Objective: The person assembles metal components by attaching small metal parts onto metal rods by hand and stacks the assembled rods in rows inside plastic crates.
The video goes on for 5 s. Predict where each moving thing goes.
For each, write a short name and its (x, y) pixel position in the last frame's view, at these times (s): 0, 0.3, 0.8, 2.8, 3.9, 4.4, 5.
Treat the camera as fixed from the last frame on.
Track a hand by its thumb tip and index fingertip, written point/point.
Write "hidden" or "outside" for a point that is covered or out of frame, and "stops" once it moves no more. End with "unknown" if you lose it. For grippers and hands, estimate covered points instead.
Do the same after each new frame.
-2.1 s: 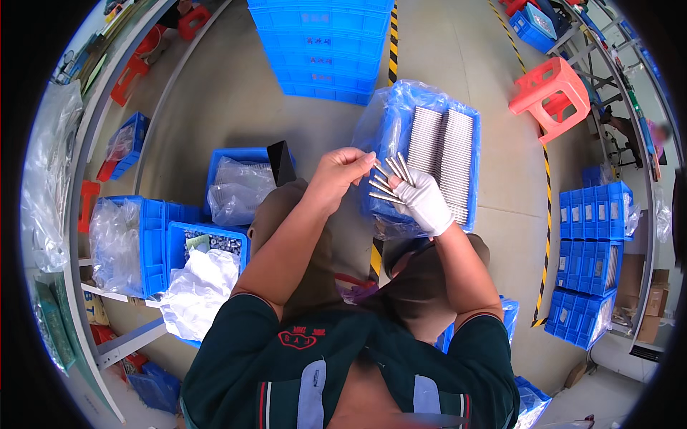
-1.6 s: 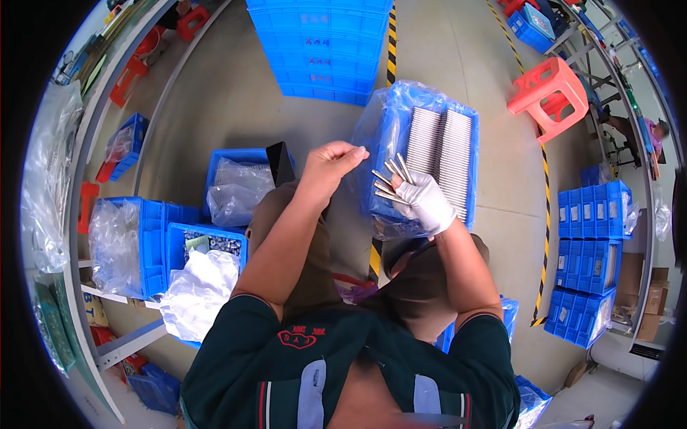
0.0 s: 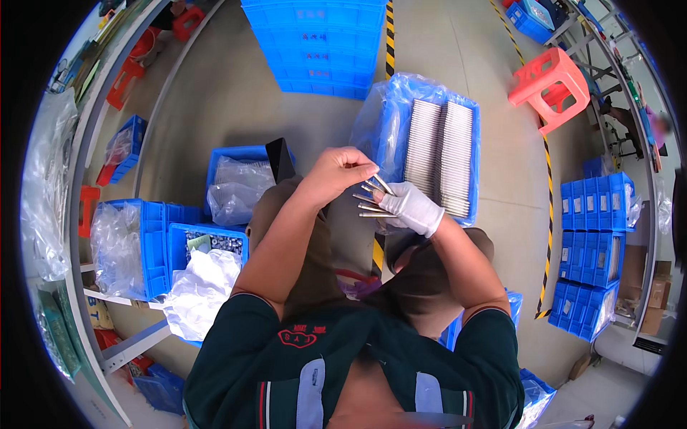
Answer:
bunch of metal rods: (376, 199) (380, 195) (386, 182) (423, 165) (423, 161) hidden hidden
left hand: (373, 166)/(374, 171) (356, 144)/(362, 152) (360, 144)/(369, 155) (361, 147)/(368, 160) (362, 148)/(369, 159) (361, 147)/(368, 159) (368, 148)/(375, 160)
right hand: (373, 193)/(377, 208) (379, 194)/(382, 208) (379, 192)/(379, 190) (428, 162)/(428, 163) (431, 160)/(429, 160) (413, 177)/(411, 177) (506, 209)/(507, 204)

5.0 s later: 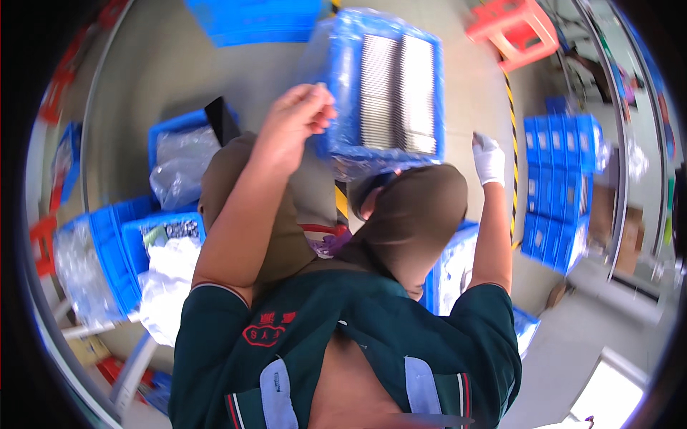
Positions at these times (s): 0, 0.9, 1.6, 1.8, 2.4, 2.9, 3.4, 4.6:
bunch of metal rods: hidden hidden hidden hidden (504, 187) (341, 132) (359, 111) (353, 106)
left hand: (319, 89)/(328, 102) (293, 91)/(295, 101) (295, 105)/(296, 119) (305, 100)/(307, 114) (331, 85)/(336, 100) (356, 91)/(361, 107) (310, 86)/(321, 100) (332, 101)/(334, 106)
right hand: (475, 144)/(476, 138) (457, 276)/(460, 279) (433, 202)/(432, 205) (448, 233)/(445, 236) (489, 186)/(488, 190) (327, 144)/(329, 145) (350, 116)/(348, 127) (348, 113)/(348, 116)

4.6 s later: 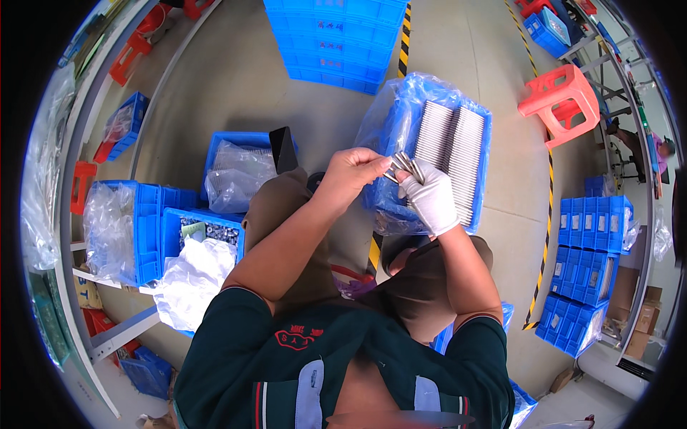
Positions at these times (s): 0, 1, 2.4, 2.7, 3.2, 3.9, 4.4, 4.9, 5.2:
bunch of metal rods: (405, 168) (401, 168) (396, 178) (394, 183) (390, 188) (389, 190) (386, 203) stops
left hand: (388, 160)/(389, 166) (383, 161)/(386, 162) (376, 159)/(380, 158) (381, 171)/(383, 169) (381, 171)/(383, 169) (375, 163)/(379, 160) (384, 182)/(389, 181) (380, 196)/(380, 192) (381, 194)/(385, 193)
right hand: (400, 174)/(399, 177) (397, 169)/(403, 171) (394, 180)/(392, 187) (391, 179)/(391, 188) (387, 184)/(389, 195) (388, 183)/(390, 197) (390, 192)/(381, 214) (385, 201)/(379, 214) (385, 202)/(384, 214)

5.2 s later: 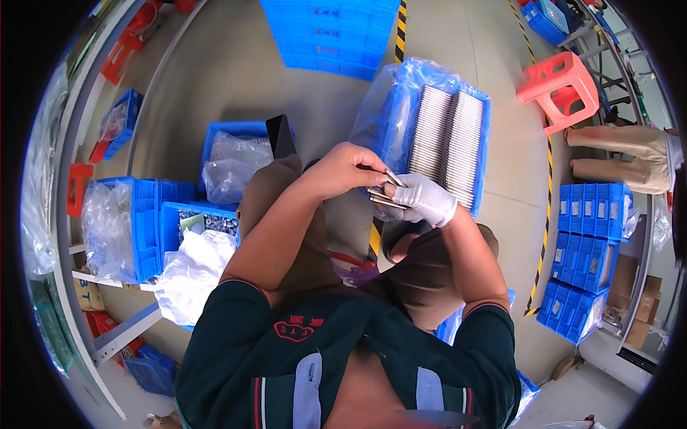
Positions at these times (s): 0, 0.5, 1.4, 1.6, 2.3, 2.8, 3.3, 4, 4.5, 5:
bunch of metal rods: (388, 192) (385, 189) (384, 186) (387, 185) (401, 167) (404, 152) (396, 151) (407, 157) (422, 148) (415, 149)
left hand: (382, 179)/(385, 177) (384, 182)/(389, 179) (382, 173)/(388, 169) (386, 171)/(394, 167) (371, 128)/(377, 129) (397, 142)/(407, 141) (384, 122)/(382, 127) (369, 118)/(373, 128) (385, 134)/(389, 144) (386, 143)/(392, 144)
right hand: (385, 186)/(385, 198) (383, 192)/(388, 200) (382, 187)/(383, 195) (385, 183)/(385, 197) (401, 166)/(395, 179) (403, 135)/(406, 133) (412, 135)/(400, 139) (409, 155)/(395, 168) (416, 151)/(415, 148) (414, 153)/(417, 149)

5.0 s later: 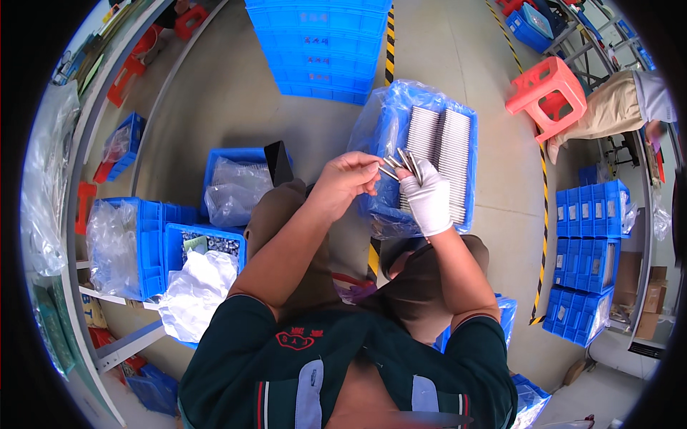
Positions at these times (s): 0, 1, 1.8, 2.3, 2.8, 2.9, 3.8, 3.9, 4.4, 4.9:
bunch of metal rods: (403, 167) (393, 174) (391, 181) (390, 182) (389, 185) (385, 188) (382, 196) (381, 197) (376, 202) (375, 191)
left hand: (374, 164)/(380, 164) (373, 168)/(377, 166) (370, 162)/(373, 163) (373, 173)/(377, 171) (367, 162)/(371, 161) (373, 171)/(377, 171) (370, 179)/(375, 175) (373, 182)/(378, 180) (369, 178)/(373, 177) (363, 156)/(371, 160)
right hand: (401, 171)/(404, 167) (393, 178)/(400, 179) (393, 181)/(388, 188) (392, 181)/(388, 189) (391, 181)/(387, 195) (387, 182)/(386, 198) (379, 189)/(378, 203) (379, 190)/(378, 205) (372, 199)/(376, 213) (371, 209)/(371, 208)

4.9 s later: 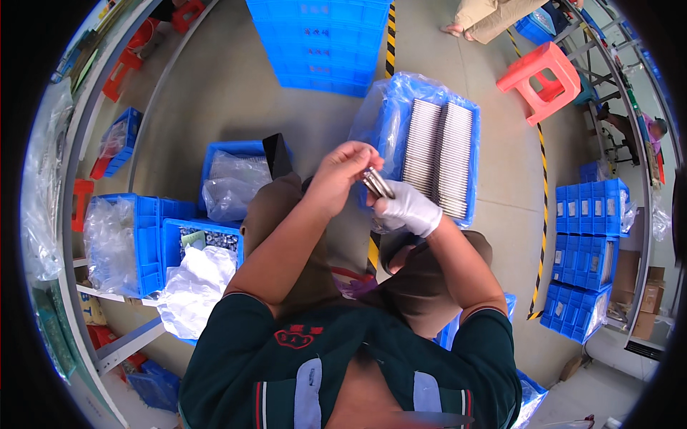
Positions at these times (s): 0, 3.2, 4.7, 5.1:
bunch of metal rods: (378, 186) (426, 145) hidden hidden
right hand: (374, 204)/(373, 202) (430, 144)/(430, 146) (500, 302)/(500, 301) (469, 349)/(469, 350)

